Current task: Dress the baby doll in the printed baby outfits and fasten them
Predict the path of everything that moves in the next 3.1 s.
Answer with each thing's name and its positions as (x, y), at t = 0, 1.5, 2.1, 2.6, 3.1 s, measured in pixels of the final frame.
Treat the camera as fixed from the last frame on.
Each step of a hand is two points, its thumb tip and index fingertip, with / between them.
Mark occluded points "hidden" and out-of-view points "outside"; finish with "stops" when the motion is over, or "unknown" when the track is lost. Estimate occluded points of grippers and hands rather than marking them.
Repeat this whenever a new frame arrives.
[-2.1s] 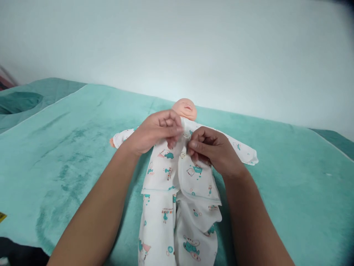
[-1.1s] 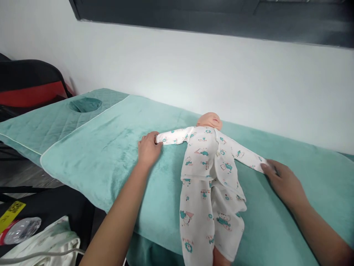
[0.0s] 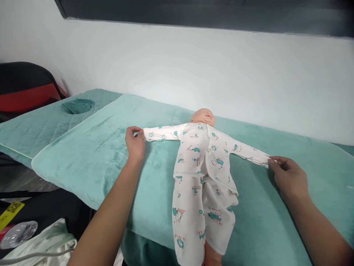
white baby pants with teal print: (203, 211) (203, 211) (197, 209) (201, 219) (202, 221)
left hand: (141, 133)/(140, 131) (140, 135)/(141, 132) outside/(190, 246) (181, 264)/(186, 250) outside
right hand: (269, 161)/(269, 159) (271, 163)/(269, 162) (223, 253)/(220, 238) outside outside

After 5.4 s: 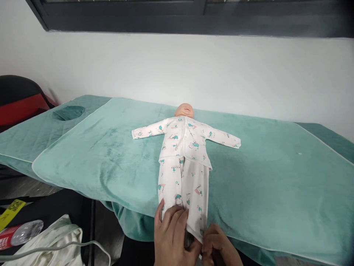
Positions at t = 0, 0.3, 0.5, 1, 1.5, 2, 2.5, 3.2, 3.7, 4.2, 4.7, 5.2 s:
baby doll: (184, 152) (184, 152) (184, 152) (189, 141) (188, 133) stops
white baby shirt with teal print: (184, 140) (184, 140) (184, 140) (190, 126) (190, 124) stops
white baby pants with teal print: (183, 192) (182, 191) (182, 191) (187, 174) (187, 163) stops
cream baby garment with faint print: (55, 242) (55, 242) (55, 242) (55, 242) (55, 242) (55, 242) (55, 242) (55, 242) (50, 256) (145, 201) (262, 134) (252, 151)
left hand: (191, 230)/(190, 213) (162, 220)/(170, 217) (157, 161)/(156, 156) (183, 131)/(178, 126) (170, 133)/(169, 134) (180, 140)/(175, 128) (184, 157)/(181, 142) (79, 215)/(69, 207) outside/(21, 265) unknown

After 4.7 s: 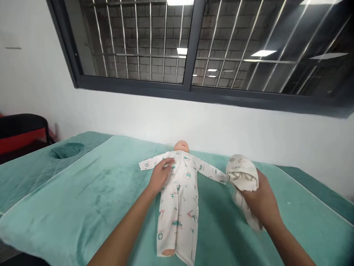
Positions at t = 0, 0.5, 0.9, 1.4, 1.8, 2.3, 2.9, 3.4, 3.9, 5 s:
cream baby garment with faint print: (243, 183) (246, 202) stops
left hand: (171, 165)/(176, 161) (177, 155)/(182, 153) (176, 154)/(182, 152) (179, 159)/(183, 157) (177, 160)/(184, 159) (177, 161)/(184, 159) (180, 168)/(183, 169) (181, 168)/(183, 169) (181, 168)/(183, 170) (180, 169)/(179, 166)
right hand: (233, 183)/(242, 169) (191, 158)/(192, 159) (184, 152)/(186, 155) (187, 157)/(189, 162) (183, 163)/(186, 165) (185, 161)/(185, 163) (185, 165)/(187, 170) (183, 173)/(185, 176) (186, 173)/(187, 175) (195, 166)/(198, 171)

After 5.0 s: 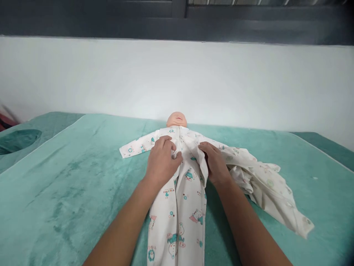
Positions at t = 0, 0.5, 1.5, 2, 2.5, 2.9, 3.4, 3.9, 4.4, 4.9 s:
baby doll: (178, 166) (178, 166) (178, 166) (174, 154) (176, 154) (185, 154) (187, 153) (184, 153) (182, 155) (176, 156)
white baby shirt with teal print: (183, 148) (180, 151) (176, 149) (177, 151) (176, 152) (183, 156) (184, 156) (187, 153) (185, 156) (190, 155)
left hand: (177, 153)/(176, 150) (130, 147)/(129, 142) (138, 135)/(139, 134) (151, 137)/(151, 136) (145, 139)/(149, 134) (142, 139)/(147, 136) (141, 143)/(144, 132) (140, 147)/(141, 139) (209, 147)/(204, 142) (203, 145)/(202, 142)
right hand: (200, 147)/(204, 153) (223, 158)/(224, 160) (158, 139)/(156, 138) (159, 139)/(151, 140) (151, 141)/(152, 138) (162, 137)/(157, 132) (163, 135)/(160, 129) (199, 139)/(197, 131) (212, 145)/(210, 137) (216, 143)/(212, 141)

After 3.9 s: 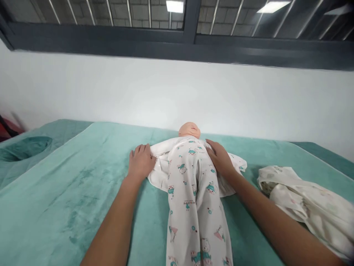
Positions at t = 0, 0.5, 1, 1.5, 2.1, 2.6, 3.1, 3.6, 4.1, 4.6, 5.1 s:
baby doll: (192, 163) (189, 164) (182, 165) (170, 160) (177, 167) (180, 167) stops
white baby shirt with teal print: (195, 163) (190, 165) (193, 164) (201, 167) (202, 166) (203, 162) stops
white baby pants with teal print: (197, 201) (197, 201) (197, 201) (197, 201) (197, 201) (190, 210) (190, 218) (191, 228) (194, 246) (194, 261) outside
left hand: (150, 156)/(151, 148) (217, 156)/(212, 152) (210, 154)/(209, 151) (197, 141)/(198, 137) (205, 150)/(204, 147) (175, 152)/(169, 149) (175, 154)/(167, 163) (172, 180)/(168, 171) (170, 188)/(160, 187) (166, 216)/(159, 219) outside
right hand: (207, 149)/(204, 141) (219, 154)/(216, 146) (222, 152)/(218, 150) (233, 153)/(228, 150) (240, 146)/(237, 145) (198, 158)/(197, 152) (197, 155)/(201, 160) (205, 181)/(205, 177) (208, 183)/(212, 187) (210, 218)/(210, 220) outside

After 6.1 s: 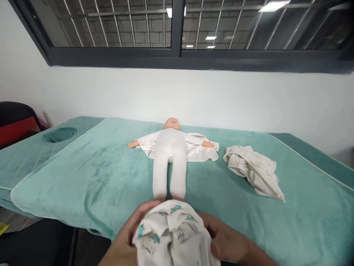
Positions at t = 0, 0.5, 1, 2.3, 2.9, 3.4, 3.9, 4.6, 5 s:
baby doll: (171, 152) (171, 152) (171, 152) (171, 152) (171, 152) (171, 152) (171, 152) (176, 153) (171, 145)
white baby pants with teal print: (173, 236) (138, 231) (143, 201) (144, 230) (128, 188) (122, 195) (122, 193) (126, 185) (126, 185)
left hand: (157, 241)/(158, 206) (103, 200)/(107, 188) (148, 184)/(145, 170) (146, 176)/(143, 178) (101, 168)/(97, 171) (145, 179)/(142, 165) (149, 175)/(151, 168) (163, 145)/(165, 149) (155, 134)/(160, 138)
right hand: (214, 256)/(187, 248) (150, 225)/(159, 214) (149, 168)/(149, 151) (162, 224)/(156, 198) (167, 157)/(164, 151) (153, 172)/(147, 169) (164, 159)/(162, 148) (172, 127)/(180, 129) (162, 118)/(166, 123)

